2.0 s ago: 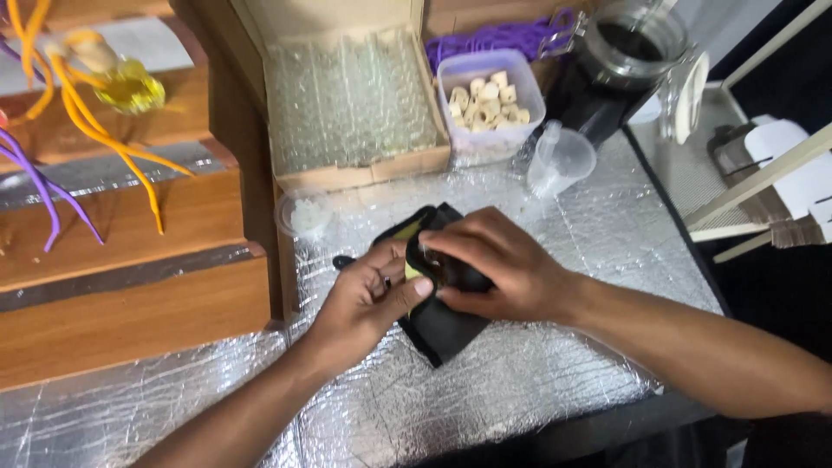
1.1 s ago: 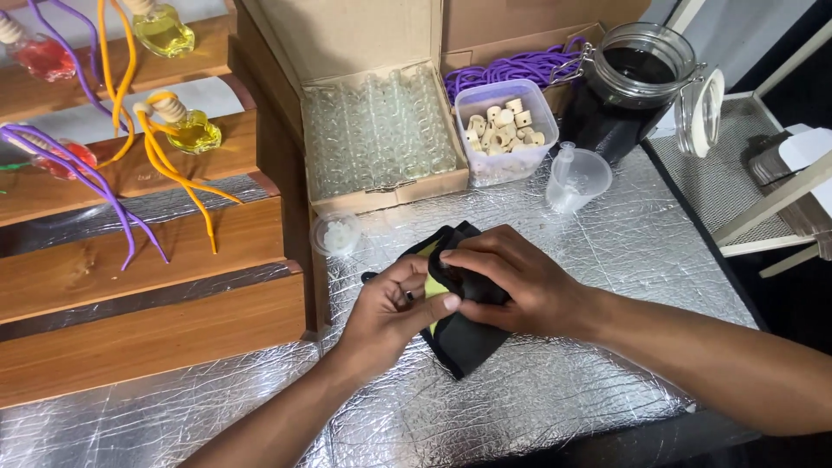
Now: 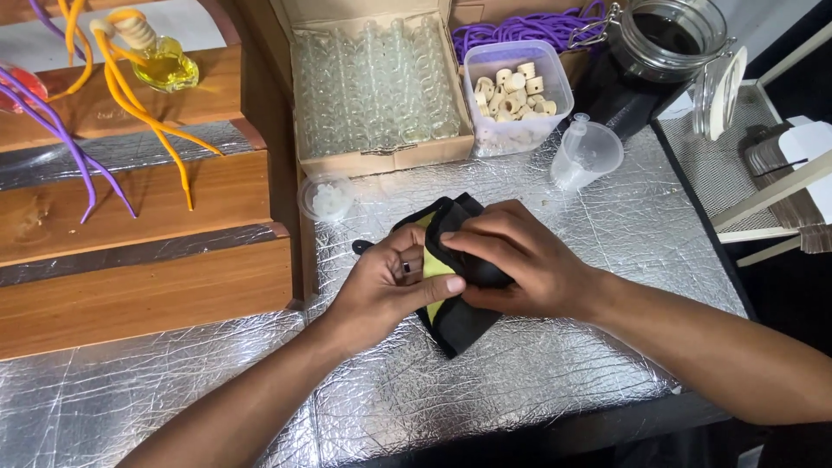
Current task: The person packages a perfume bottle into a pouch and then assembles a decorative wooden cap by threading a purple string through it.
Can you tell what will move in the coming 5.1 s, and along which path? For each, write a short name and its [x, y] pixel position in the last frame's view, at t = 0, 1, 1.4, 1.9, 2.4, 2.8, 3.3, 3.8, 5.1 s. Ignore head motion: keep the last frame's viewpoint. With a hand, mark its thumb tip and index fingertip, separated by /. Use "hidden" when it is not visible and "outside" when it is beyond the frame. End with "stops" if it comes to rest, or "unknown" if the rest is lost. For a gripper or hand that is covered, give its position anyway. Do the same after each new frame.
black and yellow cloth pouch: [449, 292] [446, 283] [449, 276] [447, 286] [450, 288] [448, 285] stops
small amber perfume bottle: hidden [457, 266] [476, 242] [466, 261] [460, 253] [463, 260] hidden hidden hidden
left hand: [461, 281]/[457, 249] [440, 248]/[452, 233] [394, 249]/[421, 240] [456, 280]/[466, 245] [454, 275]/[464, 238] [458, 282]/[469, 246] [452, 274]/[464, 257] [453, 272]/[456, 259] [447, 260]/[451, 246]
right hand: [457, 278]/[448, 239] [459, 283]/[451, 238] [467, 265]/[482, 210] [458, 278]/[451, 235] [464, 272]/[458, 228] [461, 275]/[448, 232] [459, 275]/[447, 233] [456, 278]/[444, 235] [448, 273]/[443, 225]

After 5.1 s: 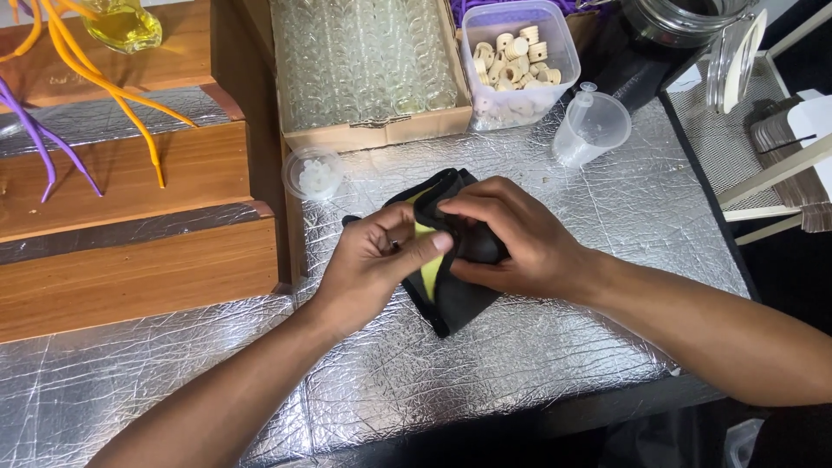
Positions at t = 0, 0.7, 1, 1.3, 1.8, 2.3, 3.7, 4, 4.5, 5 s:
black and yellow cloth pouch: [445, 264] [443, 262] [444, 261] [441, 244] [434, 223] [436, 221] [431, 222] [438, 219] [440, 215] [432, 218]
small amber perfume bottle: hidden [446, 225] [454, 216] [456, 199] [451, 179] [454, 175] [447, 181] [459, 171] [464, 183] [448, 188]
left hand: [444, 241]/[449, 226] [426, 221]/[439, 213] [445, 207]/[449, 209] [444, 184]/[449, 179] [443, 164]/[440, 162] [449, 176]/[441, 154] [388, 172]/[421, 189] [437, 187]/[447, 201] [435, 185]/[447, 190] [410, 188]/[424, 206]
right hand: [445, 254]/[440, 203] [446, 243]/[432, 190] [441, 238]/[434, 181] [440, 219]/[435, 164] [428, 200]/[426, 140] [437, 193]/[433, 135] [445, 202]/[449, 144] [444, 197]/[444, 134] [449, 195]/[440, 146] [437, 206]/[433, 158]

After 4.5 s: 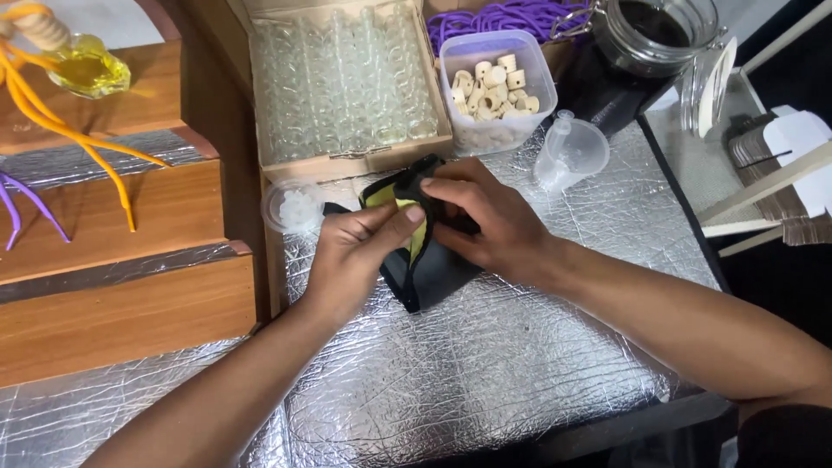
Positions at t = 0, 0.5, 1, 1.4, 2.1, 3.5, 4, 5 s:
black and yellow cloth pouch: [421, 247] [417, 249] [414, 252] [414, 247] [416, 242] [421, 240] [407, 217] [245, 394]
small amber perfume bottle: [445, 213] [429, 219] [421, 217] [422, 221] [424, 226] [442, 181] [444, 177] [432, 195]
left hand: [415, 217]/[428, 222] [392, 219]/[406, 236] [390, 204]/[411, 194] [403, 203]/[412, 193] [392, 202]/[402, 209] [397, 208]/[362, 165] [439, 283]/[458, 272] outside/[317, 402]
right hand: [431, 225]/[419, 179] [418, 237]/[412, 191] [419, 239]/[409, 183] [420, 243]/[409, 183] [425, 237]/[419, 212] [433, 205]/[451, 145] [437, 200]/[452, 140] [424, 225]/[427, 164]

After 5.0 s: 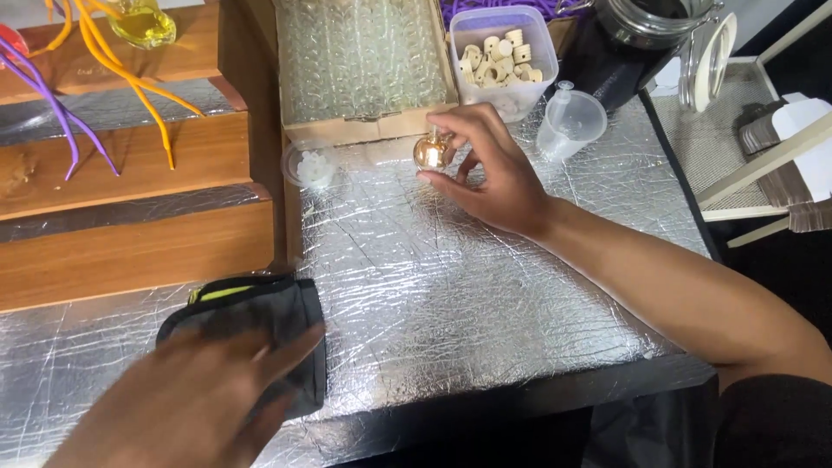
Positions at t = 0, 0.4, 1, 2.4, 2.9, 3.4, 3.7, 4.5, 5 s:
black and yellow cloth pouch: [260, 331] [284, 358] stops
small amber perfume bottle: [433, 152] [436, 145] [426, 136] [439, 153] [442, 162] [450, 164] [449, 164] [455, 169] [460, 172]
left hand: [291, 403]/[323, 334] [447, 151]/[459, 113] [416, 148]/[416, 119] [432, 149]/[453, 114] [428, 152]/[446, 117] [435, 162]/[451, 120] [439, 162]/[453, 118] [449, 170]/[463, 124] [450, 180]/[464, 133]
right hand: [425, 179]/[429, 122] [440, 181]/[438, 117] [428, 174]/[439, 106] [415, 211]/[405, 155] [429, 202]/[422, 169] [416, 216]/[406, 181] [412, 211]/[406, 195] [410, 226]/[416, 199] [443, 206]/[437, 199]

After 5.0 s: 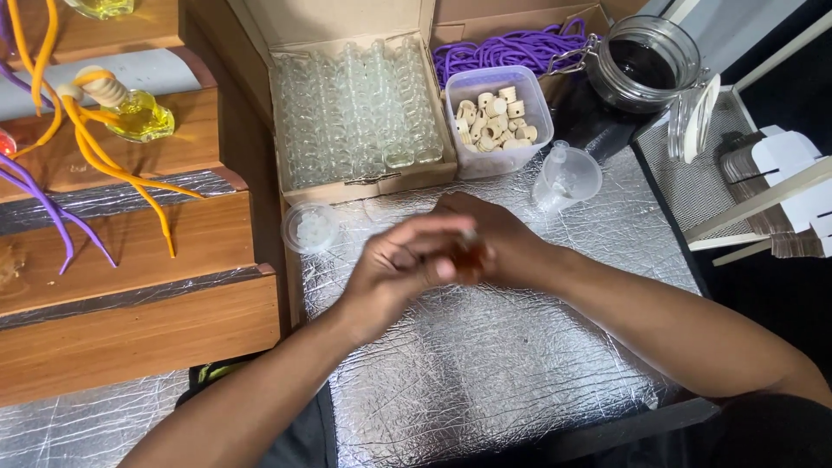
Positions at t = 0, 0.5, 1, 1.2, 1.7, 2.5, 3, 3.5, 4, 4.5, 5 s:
small amber perfume bottle: [471, 255] [434, 219] [438, 223] [451, 236] [448, 237] [457, 243] [444, 233] [472, 261] [448, 229] [462, 248] [456, 236]
left hand: [462, 265]/[472, 214] [419, 221]/[426, 178] [424, 226]/[428, 179] [442, 243]/[445, 192] [432, 253]/[436, 205] [439, 259]/[445, 214] [431, 251]/[433, 201] [453, 275]/[470, 225] [431, 242]/[437, 200] [448, 255]/[455, 206] [442, 247]/[450, 204]
right hand: [446, 263]/[439, 253] [439, 244]/[436, 237] [432, 258]/[410, 221] [425, 258]/[416, 246] [530, 100]/[529, 104] [484, 120]/[495, 119] [509, 106]/[519, 126] [516, 114]/[506, 107] [513, 180]/[480, 167] [476, 259]/[467, 256] [520, 174]/[495, 154]

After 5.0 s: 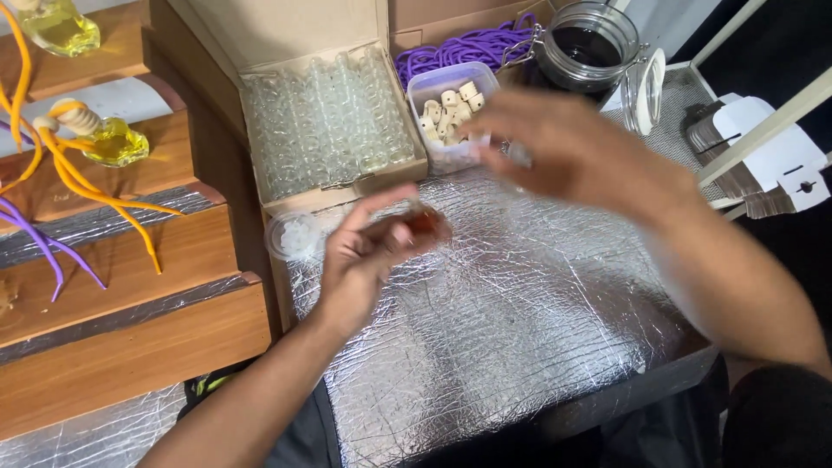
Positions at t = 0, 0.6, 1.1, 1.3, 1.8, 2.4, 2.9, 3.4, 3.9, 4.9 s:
small amber perfume bottle: [424, 221] [411, 211] [414, 215] [412, 211] [406, 212] [406, 209] [426, 219] [405, 210] [393, 200] [405, 210]
purple string: hidden hidden hidden [440, 37] [454, 52] [419, 272] [432, 322] stops
left hand: [411, 232]/[416, 192] [401, 227]/[398, 187] [404, 230]/[403, 191] [401, 230]/[400, 188] [395, 226]/[390, 185] [390, 218]/[388, 175] [410, 225]/[411, 185] [387, 216]/[385, 173] [375, 215]/[373, 171] [395, 231]/[388, 183]
right hand: [475, 155]/[451, 140] [468, 32]/[469, 32] [477, 29]/[470, 33] [446, 26]/[456, 24] [468, 56]/[481, 59] [447, 291]/[441, 286] [456, 272]/[458, 264] [459, 261]/[470, 258] [462, 251]/[467, 249] [462, 252]/[468, 246]

